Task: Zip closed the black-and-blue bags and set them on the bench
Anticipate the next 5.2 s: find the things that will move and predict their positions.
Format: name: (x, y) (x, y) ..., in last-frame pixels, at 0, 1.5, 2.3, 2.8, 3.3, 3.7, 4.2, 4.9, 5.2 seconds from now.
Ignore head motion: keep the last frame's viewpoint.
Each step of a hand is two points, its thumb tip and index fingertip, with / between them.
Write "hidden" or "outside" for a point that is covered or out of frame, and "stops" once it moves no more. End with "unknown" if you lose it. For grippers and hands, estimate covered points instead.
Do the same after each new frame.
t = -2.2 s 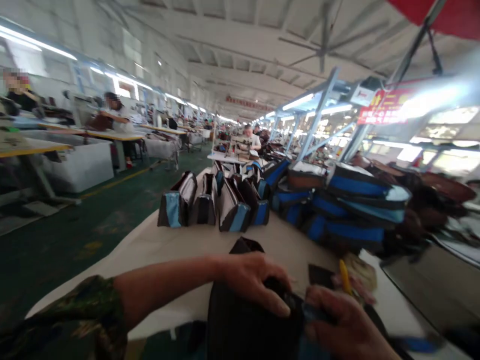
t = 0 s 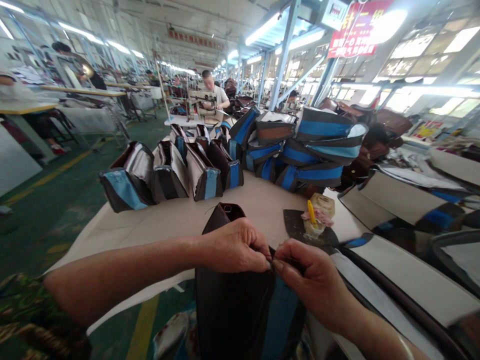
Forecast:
black bag with teal-blue stripe: (251, 295) (253, 307) (237, 312) (222, 320) (226, 318) (226, 316) (228, 315) (231, 309) (232, 308)
left hand: (266, 269)/(267, 274) (273, 262)/(250, 280) (244, 236)/(241, 268) (253, 306)/(235, 282) (248, 291)/(244, 285) (246, 288)/(241, 283) (240, 277)/(243, 283) (244, 273)/(239, 277) (237, 269)/(239, 276)
right hand: (277, 264)/(278, 273) (277, 282)/(292, 298) (259, 249)/(251, 268) (246, 290)/(258, 278) (249, 290)/(255, 273) (252, 278)/(255, 274) (255, 282)/(255, 273) (254, 273)/(256, 270) (254, 272)/(259, 270)

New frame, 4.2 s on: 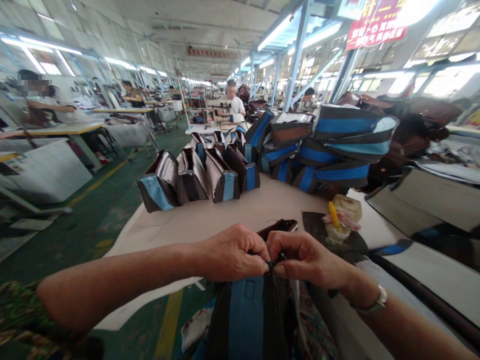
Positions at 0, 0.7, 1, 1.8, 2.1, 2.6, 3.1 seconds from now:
left hand: (261, 271)/(264, 278) (265, 268)/(260, 272) (258, 264)/(260, 271) (262, 266)/(260, 271) (259, 267)/(261, 272) (259, 264)/(255, 270) (255, 265)/(259, 273)
right hand: (276, 276)/(276, 268) (275, 269)/(277, 266) (275, 268)/(280, 266) (272, 267)/(277, 266) (272, 267)/(278, 266) (279, 261)/(278, 265) (274, 265)/(273, 266)

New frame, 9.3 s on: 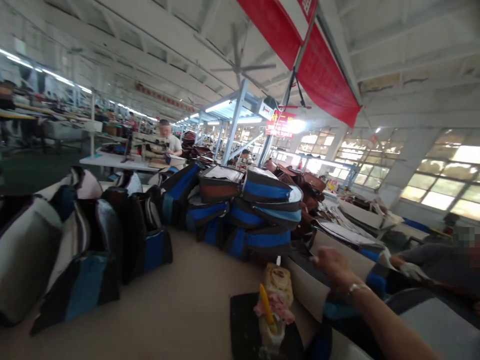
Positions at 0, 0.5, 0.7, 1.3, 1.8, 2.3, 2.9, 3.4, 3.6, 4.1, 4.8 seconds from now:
black bag with royal-blue stripe: (266, 188) (261, 188) (268, 175) hidden hidden hidden hidden hidden hidden hidden hidden
right hand: (313, 256)/(319, 255) (268, 186)/(271, 182) (283, 169)/(286, 166) unknown

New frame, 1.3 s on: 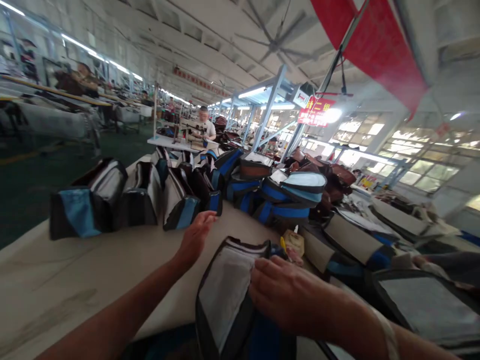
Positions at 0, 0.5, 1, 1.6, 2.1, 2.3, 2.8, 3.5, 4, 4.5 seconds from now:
black bag with royal-blue stripe: (244, 305) (244, 355) outside (270, 358) (269, 358) (267, 359) outside outside (240, 355) (232, 354)
left hand: (212, 219)/(216, 218) (276, 356)/(266, 311) (291, 351)/(286, 324) (294, 320)/(289, 319) (298, 324)/(285, 319) (287, 315)/(285, 318) (298, 302)/(275, 324) (293, 325)/(289, 332) (240, 295)/(235, 294) (263, 316)/(252, 309)
right hand: (255, 300)/(251, 294) outside (299, 337)/(292, 306) (297, 322)/(300, 319) (296, 317)/(296, 320) (292, 314)/(293, 318) (304, 327)/(289, 324) (306, 326)/(310, 337) (273, 297)/(269, 300) (264, 315)/(265, 296)

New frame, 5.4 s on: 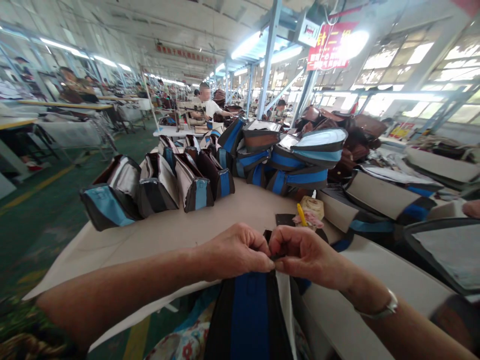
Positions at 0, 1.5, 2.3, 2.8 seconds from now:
black bag with royal-blue stripe: (253, 305) (260, 310) (261, 312) (262, 304)
left hand: (273, 270)/(263, 271) (279, 281)/(259, 288) (281, 280)/(256, 286) (265, 247)/(247, 276)
right hand: (271, 268)/(276, 260) (283, 267)/(292, 284) (286, 274)/(282, 283) (279, 255)/(277, 275)

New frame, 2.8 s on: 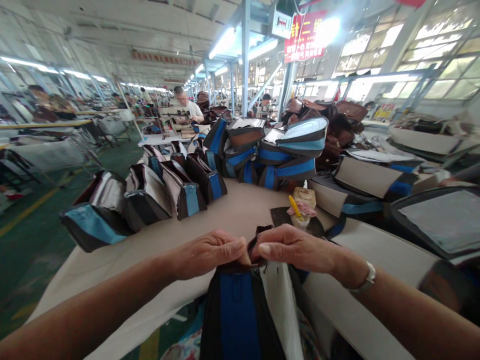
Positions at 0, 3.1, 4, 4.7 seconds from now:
black bag with royal-blue stripe: (247, 303) (268, 244) (269, 296) (269, 297)
left hand: (247, 246)/(234, 277) (277, 272)/(273, 262) (285, 274)/(280, 275) (290, 283)/(276, 275)
right hand: (261, 252)/(263, 271) (289, 268)/(290, 262) (288, 271)/(293, 271) (288, 276)/(293, 274)

